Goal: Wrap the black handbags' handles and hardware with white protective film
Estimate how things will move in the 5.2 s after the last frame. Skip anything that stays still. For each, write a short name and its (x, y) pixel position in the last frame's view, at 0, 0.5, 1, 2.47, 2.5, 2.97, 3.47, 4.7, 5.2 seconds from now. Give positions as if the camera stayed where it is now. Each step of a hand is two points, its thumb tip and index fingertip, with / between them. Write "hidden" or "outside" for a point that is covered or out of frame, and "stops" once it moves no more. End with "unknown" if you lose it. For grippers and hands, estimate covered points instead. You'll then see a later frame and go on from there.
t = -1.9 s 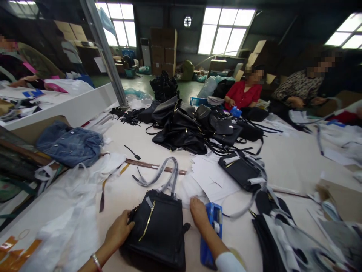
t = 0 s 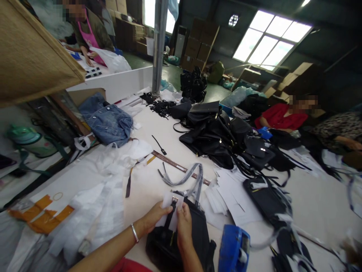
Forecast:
black handbag with gold zipper: (179, 234) (175, 232) (171, 230) (180, 238) (180, 238) (180, 238) (180, 237) hidden hidden
white protective film sheet: (171, 209) (171, 209) (171, 209) (172, 218) (172, 218) (175, 217) (176, 210) hidden hidden

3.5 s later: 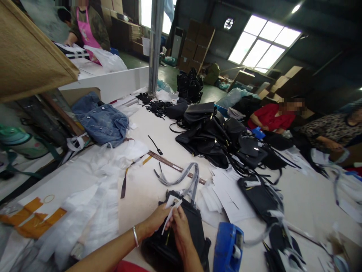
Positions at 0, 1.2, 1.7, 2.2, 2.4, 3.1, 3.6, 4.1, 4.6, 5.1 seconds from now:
black handbag with gold zipper: (175, 235) hidden hidden (174, 219) (179, 244) (186, 244) (194, 250) (194, 253) (192, 252) (185, 243)
white protective film sheet: (171, 209) hidden hidden (175, 208) (179, 213) (184, 221) (185, 231) (187, 236) (184, 233) (181, 230)
piece of clear tape: hidden hidden hidden hidden hidden hidden hidden outside outside (212, 252)

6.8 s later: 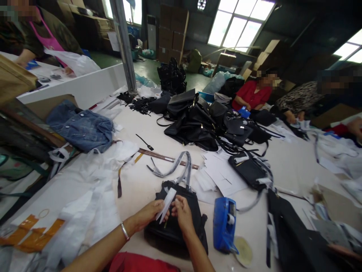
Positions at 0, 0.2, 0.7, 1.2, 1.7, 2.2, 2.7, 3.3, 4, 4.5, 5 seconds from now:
black handbag with gold zipper: (175, 221) (174, 222) (178, 219) (181, 221) (181, 224) (181, 223) (175, 220) (176, 219) (177, 212) (177, 216) (184, 222)
piece of clear tape: hidden hidden hidden hidden (235, 236) (234, 255) (181, 215) (170, 203) hidden hidden hidden
left hand: (166, 203)/(170, 208) (165, 203)/(171, 207) (168, 204)/(169, 208) (170, 206)/(170, 206) (172, 207)/(171, 207) (172, 208)/(171, 208) (172, 206)/(170, 211) (170, 206)/(169, 208) (167, 197)/(164, 205) (171, 200)/(167, 208) (204, 216)/(204, 220)
right hand: (177, 199)/(175, 197) (168, 207)/(167, 205) (166, 212)/(166, 205) (237, 235)/(235, 233) (239, 246)/(237, 254) (237, 256)/(237, 266) (188, 217)/(182, 214) (174, 205)/(174, 193) (172, 198)/(172, 184) (208, 217)/(213, 209) (215, 226)/(211, 221)

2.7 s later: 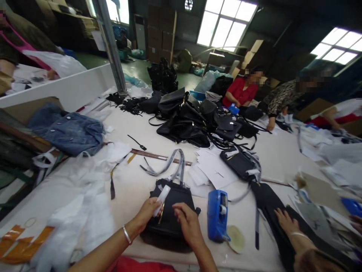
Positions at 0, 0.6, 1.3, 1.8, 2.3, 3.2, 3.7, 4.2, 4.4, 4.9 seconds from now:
black handbag with gold zipper: (169, 215) (169, 213) (170, 206) (171, 210) (176, 215) (179, 211) (181, 215) (181, 220) stops
white protective film sheet: hidden hidden hidden hidden hidden (199, 194) (207, 189) (198, 210) stops
piece of clear tape: (173, 209) (163, 199) hidden hidden hidden hidden hidden hidden hidden hidden
left hand: (165, 201)/(164, 206) (163, 202)/(162, 203) (160, 194)/(157, 201) (164, 197)/(161, 204) (196, 208)/(196, 212) (196, 200)/(196, 205) (195, 204)/(196, 205) (199, 207)/(196, 205) (198, 207)/(196, 203) (202, 206)/(199, 198)
right hand: (180, 209)/(174, 208) (167, 200)/(167, 189) (165, 194)/(165, 180) (200, 209)/(205, 201) (207, 216)/(202, 212) (210, 203)/(205, 203) (215, 203)/(210, 197) (203, 218)/(201, 215) (204, 220)/(203, 217) (201, 206)/(202, 207)

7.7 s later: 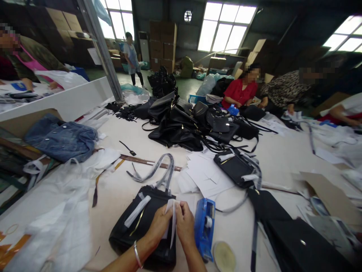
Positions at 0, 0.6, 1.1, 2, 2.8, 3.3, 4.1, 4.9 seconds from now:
white protective film sheet: (171, 218) (170, 219) (172, 218) (180, 208) (173, 227) (173, 231) (172, 229) (170, 231)
piece of clear tape: hidden hidden hidden hidden hidden (208, 240) (209, 262) (182, 232)
left hand: (175, 206)/(180, 204) (177, 212)/(181, 206) (177, 211)/(179, 209) (178, 222)/(183, 216) (179, 218)/(174, 214) (180, 221)/(175, 216) (179, 218)/(174, 215) (178, 219)/(173, 215)
right hand: (178, 205)/(175, 207) (180, 203)/(177, 207) (179, 209)/(178, 210) (184, 207)/(182, 215) (215, 240)/(213, 245) (211, 249)/(209, 257) (209, 265)/outside (189, 235)/(183, 235)

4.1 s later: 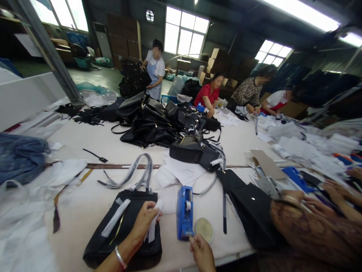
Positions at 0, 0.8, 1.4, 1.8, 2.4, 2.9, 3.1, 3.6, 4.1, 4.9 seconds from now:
black handbag with gold zipper: (126, 227) (124, 231) (124, 225) (126, 225) (125, 227) (125, 230) (123, 231) (122, 232) stops
piece of clear tape: (190, 235) (164, 218) (162, 202) hidden hidden hidden hidden hidden hidden hidden
left hand: (160, 208)/(156, 207) (159, 208)/(155, 207) (158, 205)/(156, 205) (158, 204)/(158, 204) (157, 211)/(163, 217) (156, 214)/(162, 216) (157, 214)/(161, 215) (160, 219)/(160, 217) stops
right hand: (190, 237)/(194, 249) (170, 218)/(165, 221) (164, 202)/(166, 196) (165, 202)/(165, 202) (165, 199)/(164, 198) (160, 218)/(159, 211) (158, 217)/(158, 210) (157, 232)/(159, 215) (157, 231)/(158, 231) (157, 232)/(157, 228)

